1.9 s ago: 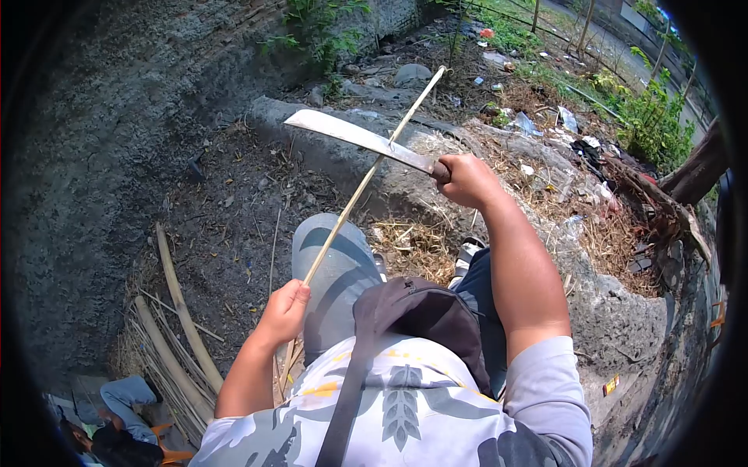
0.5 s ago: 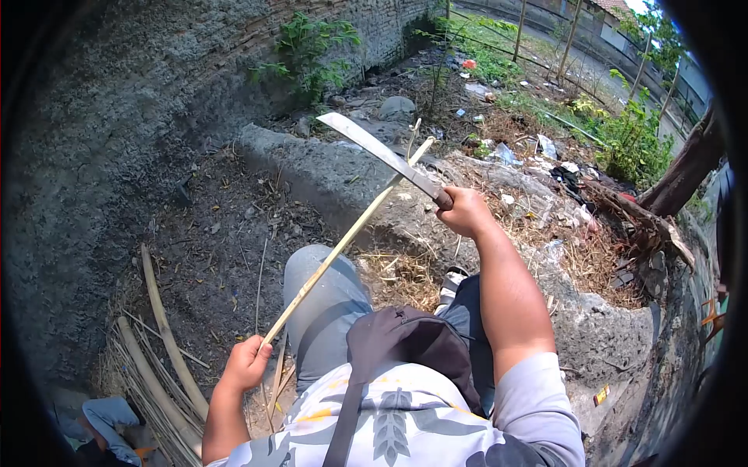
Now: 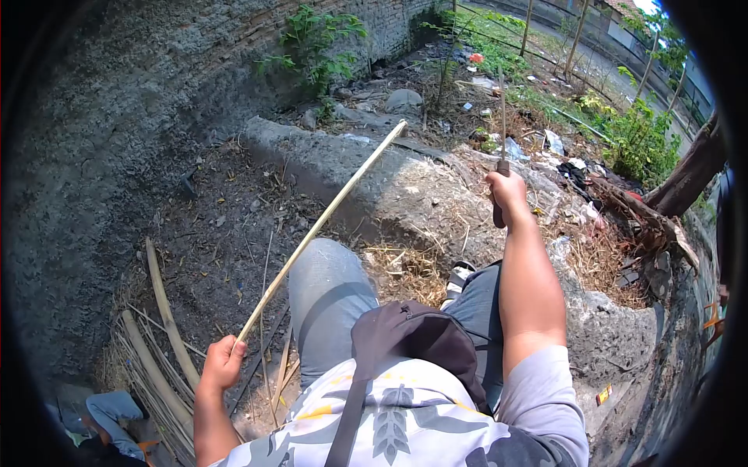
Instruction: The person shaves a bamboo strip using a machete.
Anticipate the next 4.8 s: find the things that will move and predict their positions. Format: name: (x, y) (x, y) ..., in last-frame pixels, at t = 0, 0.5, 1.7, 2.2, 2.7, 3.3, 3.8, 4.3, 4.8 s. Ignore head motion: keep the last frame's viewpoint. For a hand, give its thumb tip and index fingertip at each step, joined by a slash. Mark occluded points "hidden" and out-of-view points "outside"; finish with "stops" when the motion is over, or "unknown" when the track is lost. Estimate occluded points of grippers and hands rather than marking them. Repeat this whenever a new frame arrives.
machete with wooden handle: (504, 142) (516, 136) (344, 191) (357, 187) (346, 214) (339, 222) (359, 177) (338, 229) (332, 213)
thin bamboo strip: (319, 224) (348, 213) (362, 210) (374, 220) (381, 216) (373, 210) (361, 209) (358, 215) (353, 206)
left hand: (245, 342)/(236, 356) (281, 327)/(275, 340) (341, 325)/(322, 319) (346, 332)/(329, 324) (345, 330)/(329, 322) (351, 318)/(331, 310) (344, 313)/(323, 308) (338, 321)/(319, 316) (336, 305)/(316, 304)
right hand: (488, 174)/(491, 177) (491, 168)/(497, 174) (429, 229)/(423, 218) (437, 223)/(434, 214) (431, 229)/(431, 216) (424, 229)/(425, 219) (437, 214)/(435, 206) (424, 236)/(422, 225) (419, 236)/(412, 225)

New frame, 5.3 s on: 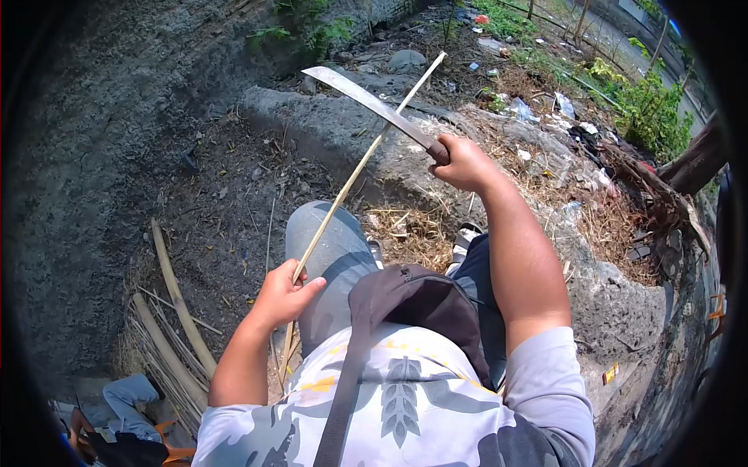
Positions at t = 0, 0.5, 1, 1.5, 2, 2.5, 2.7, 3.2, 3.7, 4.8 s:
machete with wooden handle: (380, 107) (347, 150) (334, 151) (309, 213) (304, 204) (304, 216) (319, 175) (317, 204) (308, 209) (355, 101)
thin bamboo strip: (346, 189) (338, 182) (324, 165) (335, 153) (347, 160) (354, 154) (349, 160) (350, 164) (346, 159) (332, 173)
left hand: (323, 283)/(302, 282) (316, 284)/(298, 286) (313, 272)/(297, 275) (323, 271)/(305, 270) (329, 274)/(314, 271) (328, 272)/(317, 269) (326, 274)/(317, 269) (326, 277)/(318, 271) (320, 276)/(314, 270) (304, 298)/(298, 291)
right hand: (434, 169)/(439, 150) (429, 184)/(429, 169) (416, 184)/(416, 161) (404, 191)/(405, 181) (397, 192)/(401, 182) (397, 199)/(398, 190) (411, 182)/(416, 172) (407, 184)/(407, 177) (397, 193)/(401, 184) (433, 151)/(439, 146)

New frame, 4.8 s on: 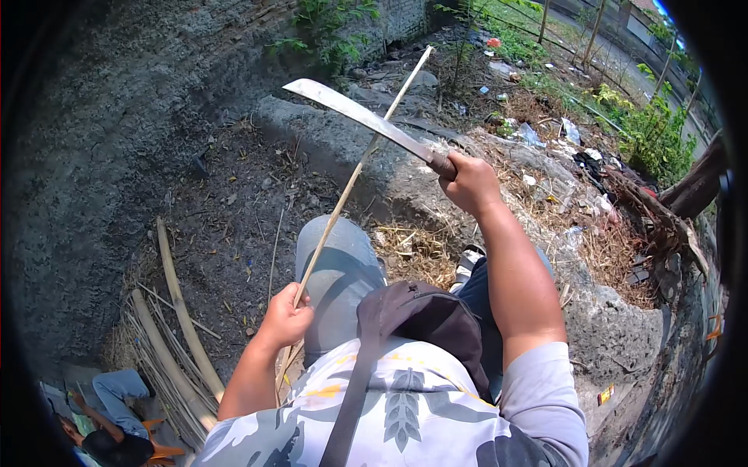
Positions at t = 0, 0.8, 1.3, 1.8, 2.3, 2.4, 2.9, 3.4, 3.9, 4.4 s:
machete with wooden handle: (374, 121) (324, 230) (337, 185) (346, 185) (350, 178) (344, 184) (354, 171) (360, 164) (331, 217) (324, 228)
thin bamboo strip: (348, 189) (363, 187) (355, 190) (359, 199) (365, 200) (364, 196) (353, 196) (356, 197) (348, 189) (351, 196)
left hand: (312, 307)/(308, 301) (331, 311)/(324, 301) (326, 317)/(320, 306) (327, 314)/(322, 303) (319, 293)/(320, 307) (317, 293)/(319, 307) (311, 291)/(311, 309) (309, 295)/(309, 311) (308, 293)/(311, 309) (312, 297)/(316, 314)
right hand: (445, 174)/(451, 169) (413, 213)/(414, 203) (429, 202)/(433, 191) (429, 201)/(434, 194) (432, 199)/(437, 191) (430, 203)/(434, 193) (440, 196)/(443, 189) (441, 185)/(447, 180) (421, 206)/(420, 195) (409, 212)/(411, 204)

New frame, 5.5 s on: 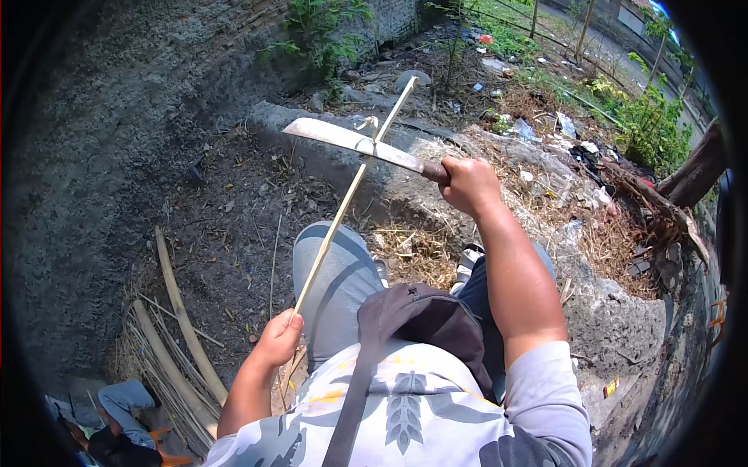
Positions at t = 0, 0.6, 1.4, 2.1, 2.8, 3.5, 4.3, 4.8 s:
machete with wooden handle: (368, 146) (385, 138) (356, 181) (357, 177) (334, 227) (345, 200) (366, 154) (344, 210)
thin bamboo strip: (342, 210) (353, 213) (342, 223) (342, 205) (354, 195) (356, 204) (349, 204) (349, 201)
left hand: (298, 314)/(301, 330) (297, 323)/(298, 339) (302, 321)/(302, 333) (300, 304)/(304, 322) (307, 296)/(307, 313) (307, 298)/(307, 314) (301, 301)/(302, 317) (300, 304)/(302, 319)
right hand: (446, 181)/(450, 174) (462, 176)/(463, 170) (439, 193)/(444, 188) (440, 195)/(443, 189) (417, 217)/(419, 208) (430, 199)/(434, 193) (445, 185)/(449, 179) (429, 201)/(431, 193)

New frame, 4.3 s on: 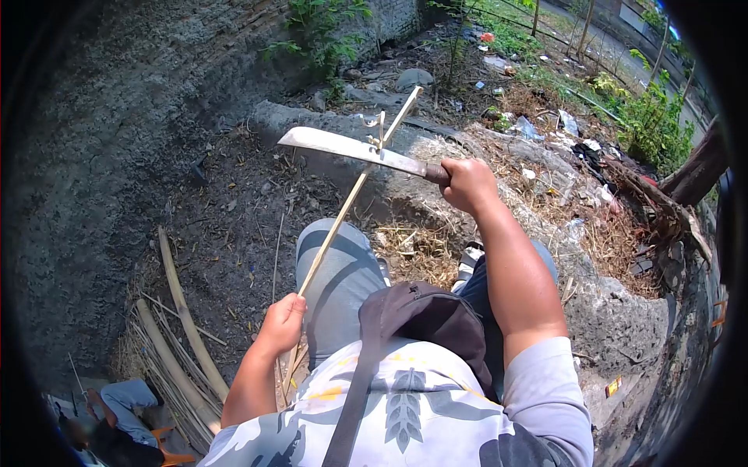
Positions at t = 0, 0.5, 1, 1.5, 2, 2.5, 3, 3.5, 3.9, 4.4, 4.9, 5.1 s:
machete with wooden handle: (366, 152) (345, 208) (359, 150) (334, 202) (377, 148) (362, 165) (362, 149) (345, 198) (377, 140) (365, 156) (358, 163) (375, 138)
thin bamboo strip: (349, 202) (349, 199) (339, 205) (343, 199) (348, 202) (331, 198) (320, 200) (333, 199) (342, 205) (339, 210) (342, 203) (341, 204)
left hand: (301, 299)/(303, 315) (300, 301)/(303, 317) (294, 308)/(297, 323) (302, 301)/(305, 315) (294, 295)/(294, 310) (287, 302)/(289, 317) (287, 306)/(291, 320) (295, 299)/(300, 315) (282, 307)/(281, 323) (287, 312)/(288, 327) stops
right hand: (446, 183)/(449, 177) (429, 199)/(431, 190) (435, 186)/(444, 178) (420, 210)/(424, 200) (450, 184)/(451, 175) (447, 186)/(446, 179) (432, 190)/(439, 180) (426, 204)/(428, 198) (449, 183)/(450, 174) (427, 203)/(431, 193) (440, 188)/(442, 183) (445, 184)/(448, 177)

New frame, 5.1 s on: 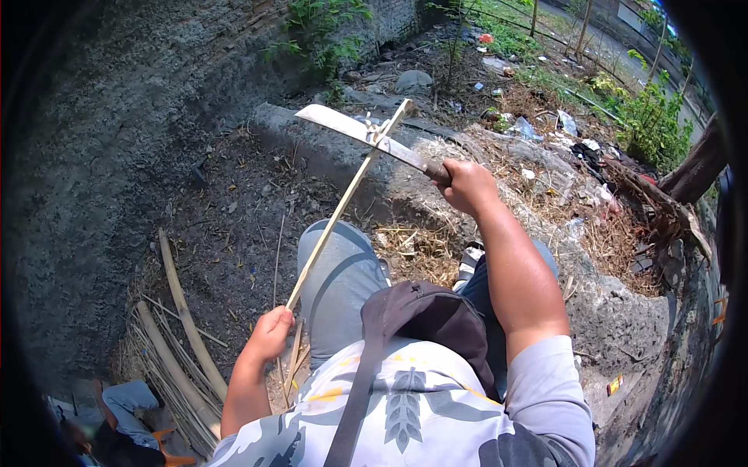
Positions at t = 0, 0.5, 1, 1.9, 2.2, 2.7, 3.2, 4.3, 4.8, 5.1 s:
machete with wooden handle: (375, 139) (362, 158) (378, 126) (345, 209) (394, 135) (354, 188) (395, 133) (416, 132) (423, 113) (450, 89)
thin bamboo strip: (342, 204) (341, 204) (338, 199) (348, 189) (342, 209) (347, 208) (336, 211) (315, 195) (314, 199) (334, 199)
left hand: (288, 311)/(291, 328) (293, 307)/(297, 323) (284, 311)/(285, 326) (292, 301)/(292, 317) (275, 311)/(272, 323) (280, 309)/(276, 322) (261, 312)/(256, 326) (261, 320)/(262, 335) (266, 319)/(267, 334) (276, 317)/(274, 329)
right hand: (446, 184)/(448, 176) (421, 203)/(429, 195) (448, 179)/(451, 171) (434, 197)/(435, 189) (454, 176)/(458, 170) (433, 206)/(437, 198) (459, 176)/(463, 170) (457, 181)/(468, 175) (453, 171)/(464, 169) (456, 158)/(466, 159)

